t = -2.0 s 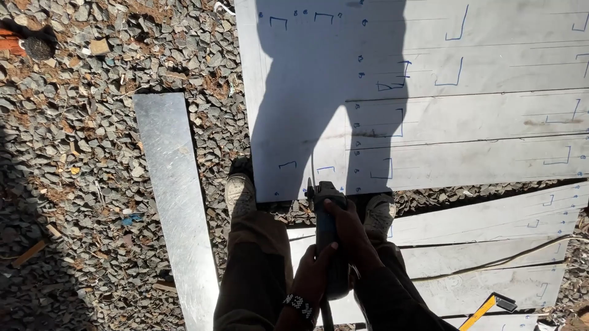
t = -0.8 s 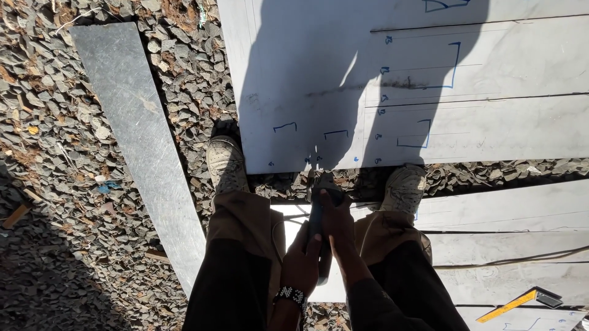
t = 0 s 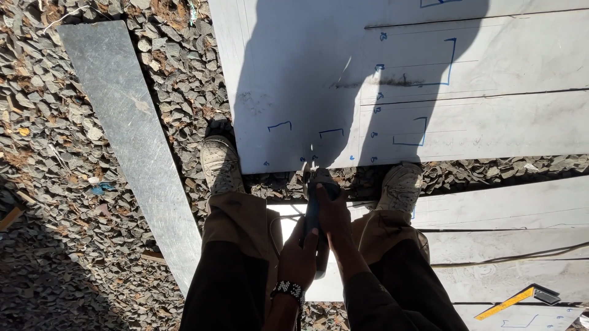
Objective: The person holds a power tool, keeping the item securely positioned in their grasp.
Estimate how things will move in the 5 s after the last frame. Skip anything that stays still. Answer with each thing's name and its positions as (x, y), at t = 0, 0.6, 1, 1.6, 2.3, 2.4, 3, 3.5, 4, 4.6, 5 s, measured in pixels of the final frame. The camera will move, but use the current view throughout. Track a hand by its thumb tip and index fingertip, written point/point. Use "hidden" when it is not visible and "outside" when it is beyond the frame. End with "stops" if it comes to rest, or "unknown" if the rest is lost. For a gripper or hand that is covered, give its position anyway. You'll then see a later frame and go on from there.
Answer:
blue corded angle grinder: (318, 218) (317, 227) (323, 225) (325, 215) (327, 213) (328, 213) (328, 211) (325, 204) stops
left hand: (313, 231)/(305, 215) (309, 242)/(313, 244) (320, 242)/(317, 242) (320, 213)/(322, 221) (322, 210)/(324, 216) (322, 209)/(325, 217) (323, 205)/(318, 206) (324, 199)/(316, 201) stops
right hand: (319, 186)/(337, 190) (317, 198)/(335, 200) (321, 190)/(346, 193) (326, 184)/(338, 185) (328, 181)/(337, 185) (329, 180)/(340, 183) (326, 177)/(341, 181) (325, 169)/(342, 175) stops

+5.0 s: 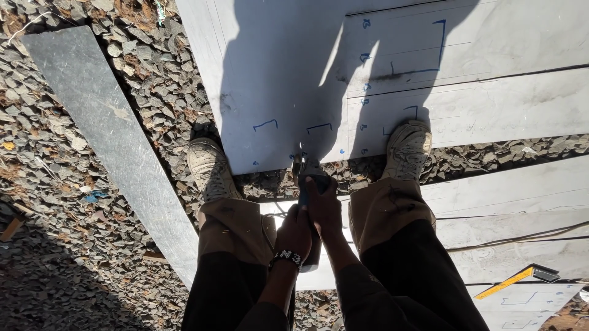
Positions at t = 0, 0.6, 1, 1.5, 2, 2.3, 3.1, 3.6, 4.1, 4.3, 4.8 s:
blue corded angle grinder: (310, 210) (308, 201) (309, 200) (309, 197) (308, 195) (309, 195) (307, 189) (307, 188) (307, 187) stops
left hand: (305, 205)/(302, 205) (303, 199)/(297, 198) (304, 199)/(300, 198) (302, 197)/(302, 197) (302, 194)/(299, 193) (302, 196)/(301, 196) (300, 188)/(299, 188) (300, 187)/(298, 186) (299, 188)/(296, 187) (299, 182)/(296, 183) (300, 187)/(298, 184)
right hand: (305, 178)/(325, 179) (302, 168)/(324, 169) (304, 169)/(323, 170) (304, 167)/(325, 165) (303, 163)/(325, 163) (304, 163)/(325, 163) (303, 157)/(325, 157) (302, 154)/(324, 155) (301, 155)/(323, 154) stops

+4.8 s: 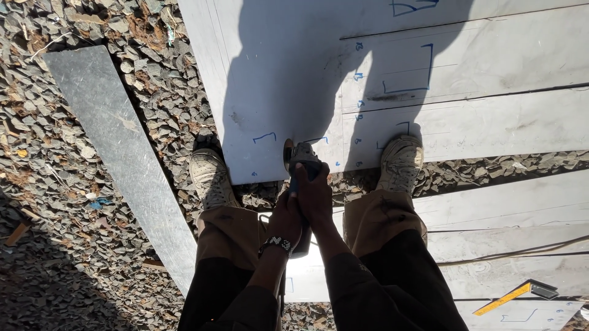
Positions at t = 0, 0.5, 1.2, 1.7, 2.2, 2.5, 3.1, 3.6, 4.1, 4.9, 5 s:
blue corded angle grinder: (301, 193) (300, 192) (301, 190) (301, 188) (300, 184) (300, 184) (299, 178) stops
left hand: (295, 197)/(294, 194) (295, 190)/(292, 189) (294, 189)/(293, 188) (294, 187)/(293, 187) (294, 189)/(292, 184) (295, 184)/(291, 184) (293, 184)/(291, 180) (293, 183)/(290, 178) (294, 181)/(290, 179) (295, 173)/(290, 173) (294, 173)/(289, 174)
right hand: (296, 163)/(318, 163) (294, 161)/(317, 160) (295, 160)/(318, 160) (294, 156)/(317, 157) (294, 153)/(318, 153) (295, 154)/(318, 154) (293, 147)/(317, 146) stops

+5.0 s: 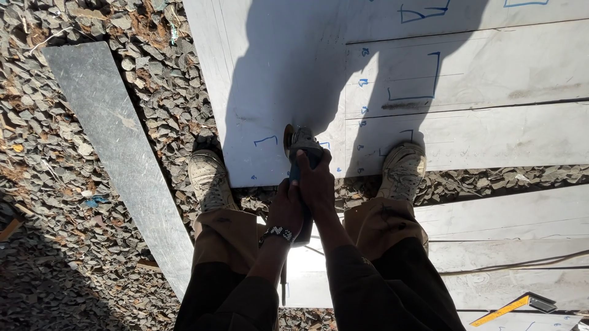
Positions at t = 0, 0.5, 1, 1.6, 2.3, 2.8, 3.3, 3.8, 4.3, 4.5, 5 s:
blue corded angle grinder: (302, 180) (302, 179) (301, 176) (300, 171) (298, 165) (296, 164) (295, 164) (295, 162) (295, 155) stops
left hand: (296, 180)/(291, 180) (296, 181)/(292, 179) (295, 179)/(292, 176) (294, 174)/(290, 170) (293, 177)/(289, 171) (293, 184)/(290, 172) (292, 164)/(286, 162) (291, 170)/(288, 164) (291, 175)/(287, 163) (292, 173)/(288, 163) (290, 154)/(287, 155)
right hand: (296, 150)/(320, 150) (297, 149)/(321, 148) (296, 146)/(320, 146) (295, 140)/(319, 140) (292, 134)/(318, 135) (289, 132)/(316, 133) (290, 132)/(317, 134) (290, 129)/(316, 131) (289, 122)/(316, 123) stops

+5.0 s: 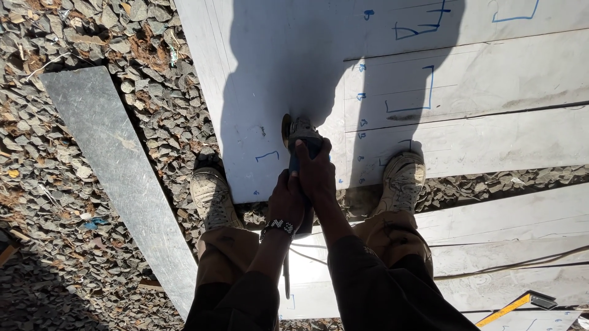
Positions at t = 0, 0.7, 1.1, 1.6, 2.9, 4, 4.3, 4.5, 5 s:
blue corded angle grinder: (301, 170) (298, 162) (298, 162) (298, 161) (357, 160) (310, 165) (306, 160) (303, 153) (303, 140)
left hand: (297, 171)/(292, 170) (294, 186)/(290, 169) (295, 185)/(290, 168) (296, 178)/(286, 165) (387, 328)/(387, 297) (329, 180)/(290, 166) (315, 187)/(293, 164) (310, 178)/(296, 151) (324, 190)/(295, 139)
right hand: (297, 142)/(322, 139) (291, 131)/(318, 129) (291, 130)/(317, 129) (292, 129)/(318, 127) (353, 117)/(349, 128) (286, 119)/(313, 119) (305, 125)/(325, 131) (303, 121)/(322, 129) (299, 111)/(324, 120)

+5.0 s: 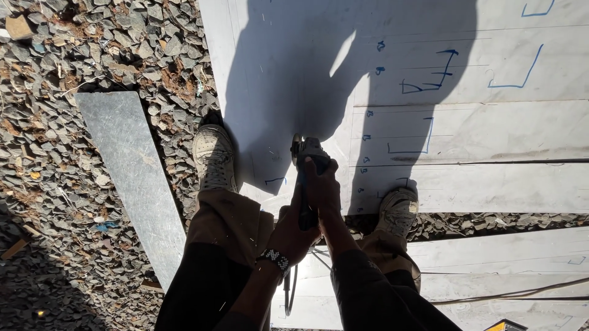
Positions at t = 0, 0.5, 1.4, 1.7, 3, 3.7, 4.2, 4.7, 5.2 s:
blue corded angle grinder: (308, 184) (309, 186) (309, 184) (309, 185) (310, 177) (311, 174) (310, 170) (310, 165) (308, 164)
left hand: (323, 234)/(302, 183) (321, 234)/(302, 185) (322, 234)/(301, 183) (324, 232)/(301, 183) (326, 227)/(302, 175) (322, 220)/(301, 171) (317, 222)/(299, 166) (320, 213)/(298, 162) (318, 216)/(296, 161)
right hand: (307, 158)/(327, 162) (307, 160)/(327, 164) (306, 158)/(326, 161) (305, 159)/(324, 161) (307, 152)/(327, 152) (307, 149)/(329, 148) (307, 145)/(328, 144) (306, 141)/(327, 139) (304, 139)/(327, 138)

